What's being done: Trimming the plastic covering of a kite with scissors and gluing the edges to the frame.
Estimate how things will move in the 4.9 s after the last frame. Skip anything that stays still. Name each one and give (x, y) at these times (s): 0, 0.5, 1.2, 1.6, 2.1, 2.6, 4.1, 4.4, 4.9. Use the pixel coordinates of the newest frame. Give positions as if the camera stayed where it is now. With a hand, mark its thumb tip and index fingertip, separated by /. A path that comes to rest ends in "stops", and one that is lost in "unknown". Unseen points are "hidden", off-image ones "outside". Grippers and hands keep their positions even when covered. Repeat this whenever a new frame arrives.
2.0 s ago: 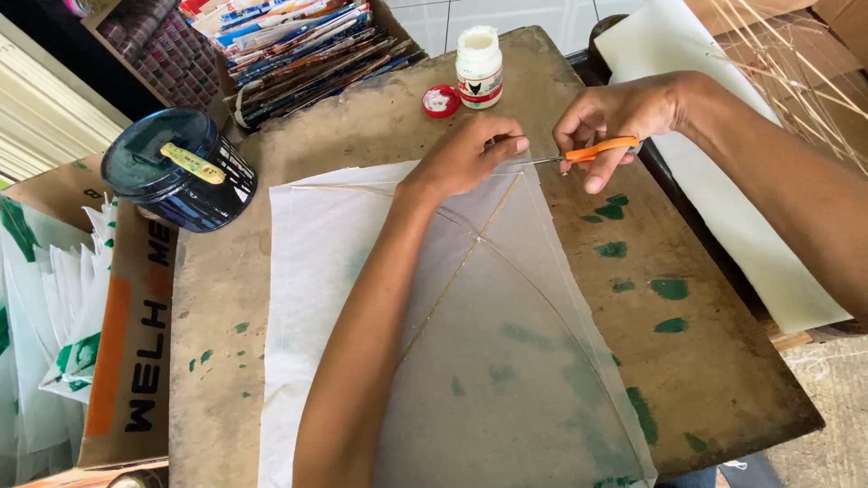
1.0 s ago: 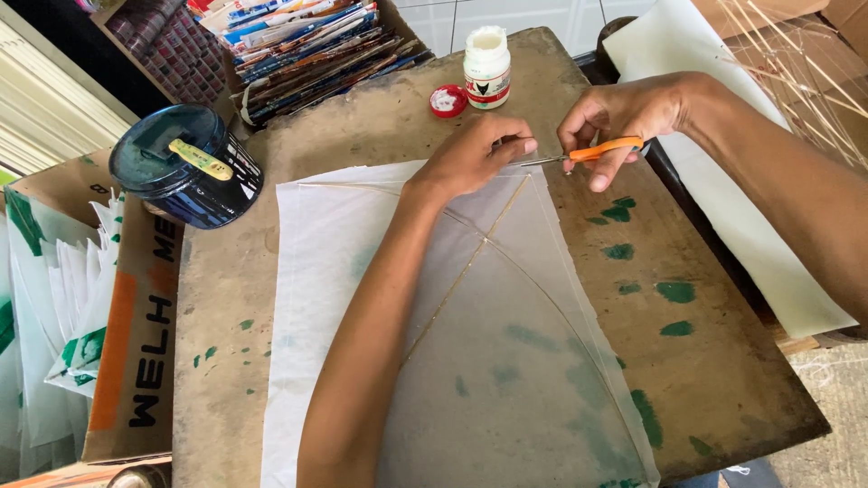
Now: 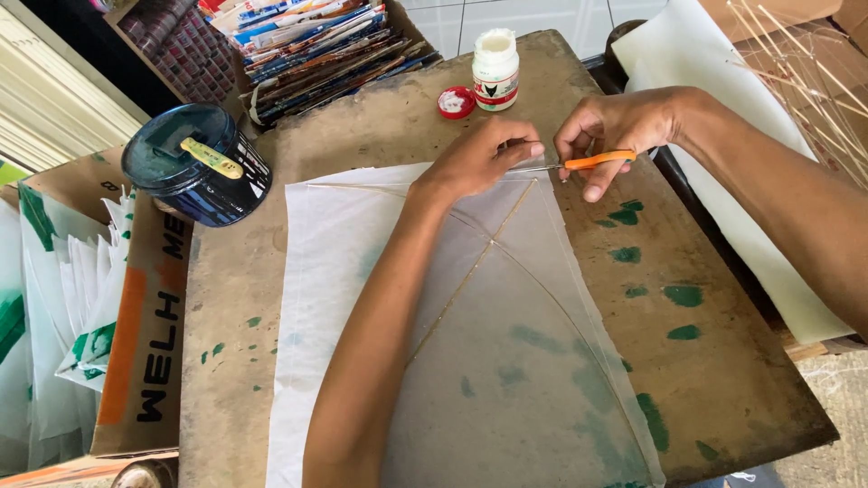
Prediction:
orange-handled scissors: (574, 164) (566, 167) (563, 165) (559, 165) (552, 166) (545, 167) (529, 168) stops
left hand: (545, 146)/(531, 166) (541, 149)/(530, 164) (498, 155)/(493, 165) (495, 155)/(493, 163) (496, 153)/(493, 163) (497, 154)/(494, 161) (500, 153)/(498, 161) (491, 149)/(481, 164) (480, 156)/(478, 157)
right hand: (587, 202)/(587, 181) (582, 206)/(553, 179) (581, 204)/(554, 176) (574, 206)/(549, 181) (568, 206)/(546, 181) (562, 204)/(543, 178) (544, 206)/(540, 178) (543, 208)/(543, 178) (533, 209)/(533, 178)

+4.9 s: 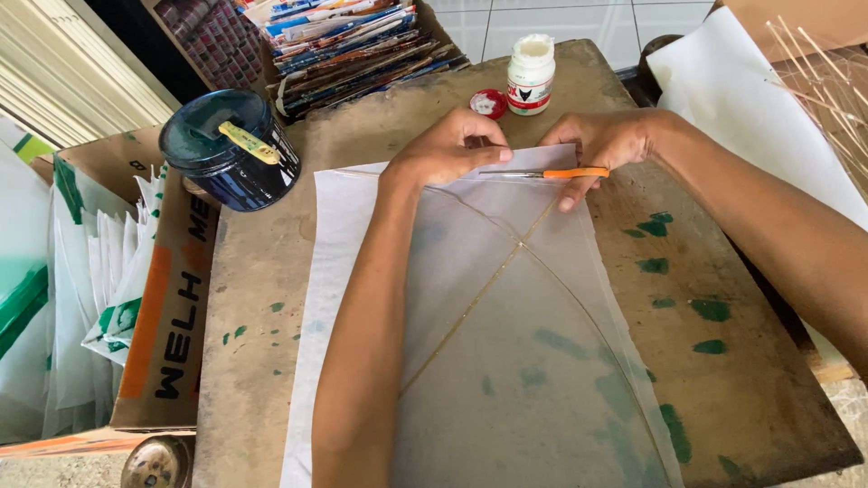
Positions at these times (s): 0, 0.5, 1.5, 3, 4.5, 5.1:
orange-handled scissors: (552, 174) (542, 173) (532, 172) (510, 171) (566, 140) (520, 159)
left hand: (512, 159)/(509, 160) (508, 159)/(508, 159) (508, 155)/(508, 157) (504, 157)/(505, 155) (451, 102)/(454, 105) (426, 88)/(430, 86)
right hand: (561, 215)/(561, 185) (554, 216)/(551, 186) (543, 211)/(540, 182) (518, 209)/(515, 177) (555, 180)/(540, 148) (504, 206)/(525, 180)

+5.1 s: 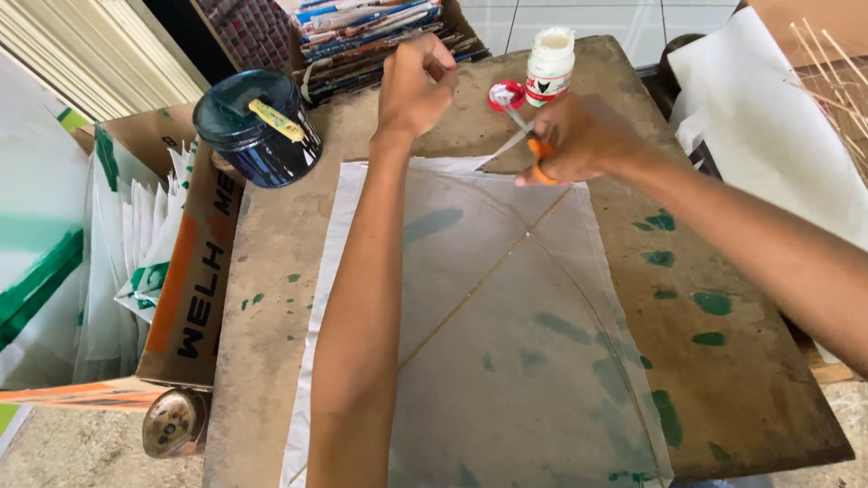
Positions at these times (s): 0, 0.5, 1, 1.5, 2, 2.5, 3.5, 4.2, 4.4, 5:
orange-handled scissors: (534, 144) (495, 131) (497, 122) (494, 121) (493, 126) (508, 147) (519, 162) (501, 164) stops
left hand: (449, 73)/(453, 71) (368, 160)/(394, 169) (351, 161)/(376, 169) (352, 162)/(374, 168) (346, 155)/(373, 159) (380, 150)/(400, 163) (448, 155)/(448, 164) stops
right hand: (517, 188)/(539, 165) (476, 166)/(500, 138) (477, 155)/(502, 132) (472, 155)/(504, 135) (470, 160)/(496, 128) (499, 183)/(503, 170) (521, 198)/(521, 185) (510, 206)/(499, 177) (508, 204)/(501, 174) (510, 199)/(506, 172)

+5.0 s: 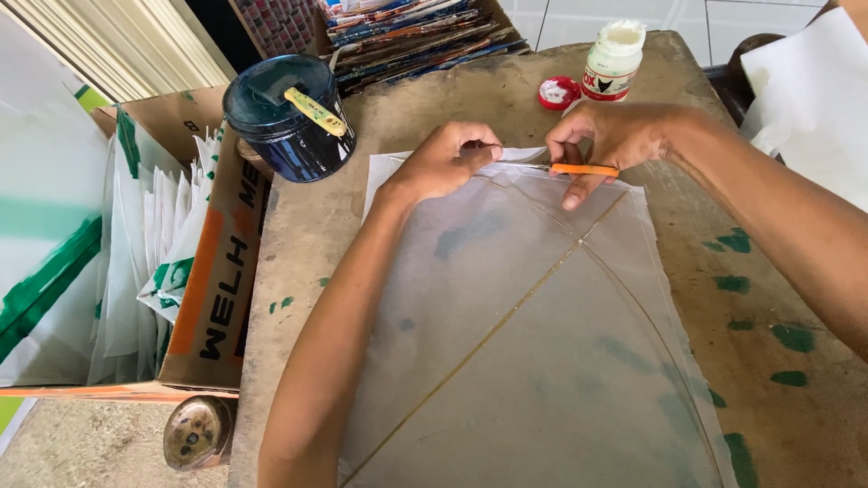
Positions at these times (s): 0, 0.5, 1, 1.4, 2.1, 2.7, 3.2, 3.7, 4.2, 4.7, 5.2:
orange-handled scissors: (562, 168) (554, 169) (550, 171) (547, 168) (537, 167) (538, 168) (535, 166) (532, 167) (543, 166) (542, 165) (534, 165)
left hand: (496, 154)/(500, 159) (499, 154)/(502, 157) (498, 161)/(504, 160) (497, 159)/(503, 161) (502, 159)/(505, 162) (484, 155)/(485, 156) stops
right hand: (568, 208)/(562, 177) (562, 211)/(554, 179) (554, 212)/(548, 180) (549, 209)/(547, 176) (542, 210)/(540, 176) (540, 210)/(539, 177) (536, 208)/(534, 175) (537, 209)/(534, 177) (547, 205)/(547, 174) (547, 203)/(544, 172) (539, 207)/(541, 175)

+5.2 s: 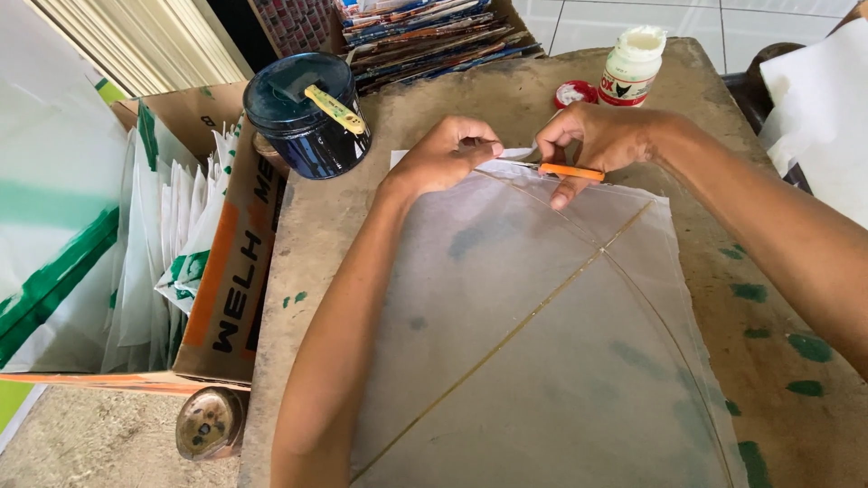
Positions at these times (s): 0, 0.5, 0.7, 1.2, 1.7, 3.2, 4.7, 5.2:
orange-handled scissors: (549, 168) (544, 169) (543, 168) (538, 168) (535, 168) (523, 164) (508, 164) (502, 166)
left hand: (499, 154)/(502, 157) (499, 153)/(503, 157) (497, 152)/(502, 156) (501, 155)/(505, 158) (499, 151)/(503, 156) (486, 144)/(487, 154) (470, 150)/(475, 148) (469, 150)/(475, 148)
right hand: (553, 210)/(555, 179) (547, 209)/(548, 177) (549, 207)/(547, 177) (544, 207)/(543, 175) (535, 207)/(538, 176) (522, 204)/(523, 173) (509, 205)/(511, 172) (501, 206)/(504, 173)

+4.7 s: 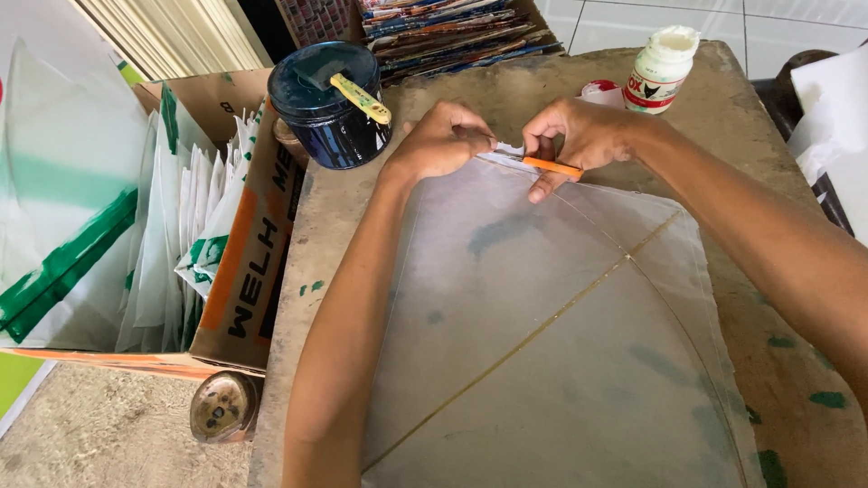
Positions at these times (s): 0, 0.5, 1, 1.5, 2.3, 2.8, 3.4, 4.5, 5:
orange-handled scissors: (532, 161) (525, 162) (521, 161) (514, 160) (509, 159) (530, 161) (534, 158) (523, 152) (522, 151)
left hand: (495, 146)/(500, 143) (494, 145)/(499, 144) (495, 145)/(499, 144) (494, 144)/(497, 144) (500, 141)/(502, 144) (468, 128)/(468, 126) (464, 139)/(458, 121) (454, 134)/(448, 119) (454, 132)/(442, 120)
right hand: (531, 202)/(534, 170) (523, 203)/(527, 170) (518, 201)/(523, 168) (512, 201)/(515, 168) (503, 198)/(507, 165) (526, 199)/(528, 167) (527, 196)/(530, 163) (517, 191)/(524, 161) (515, 191)/(525, 159)

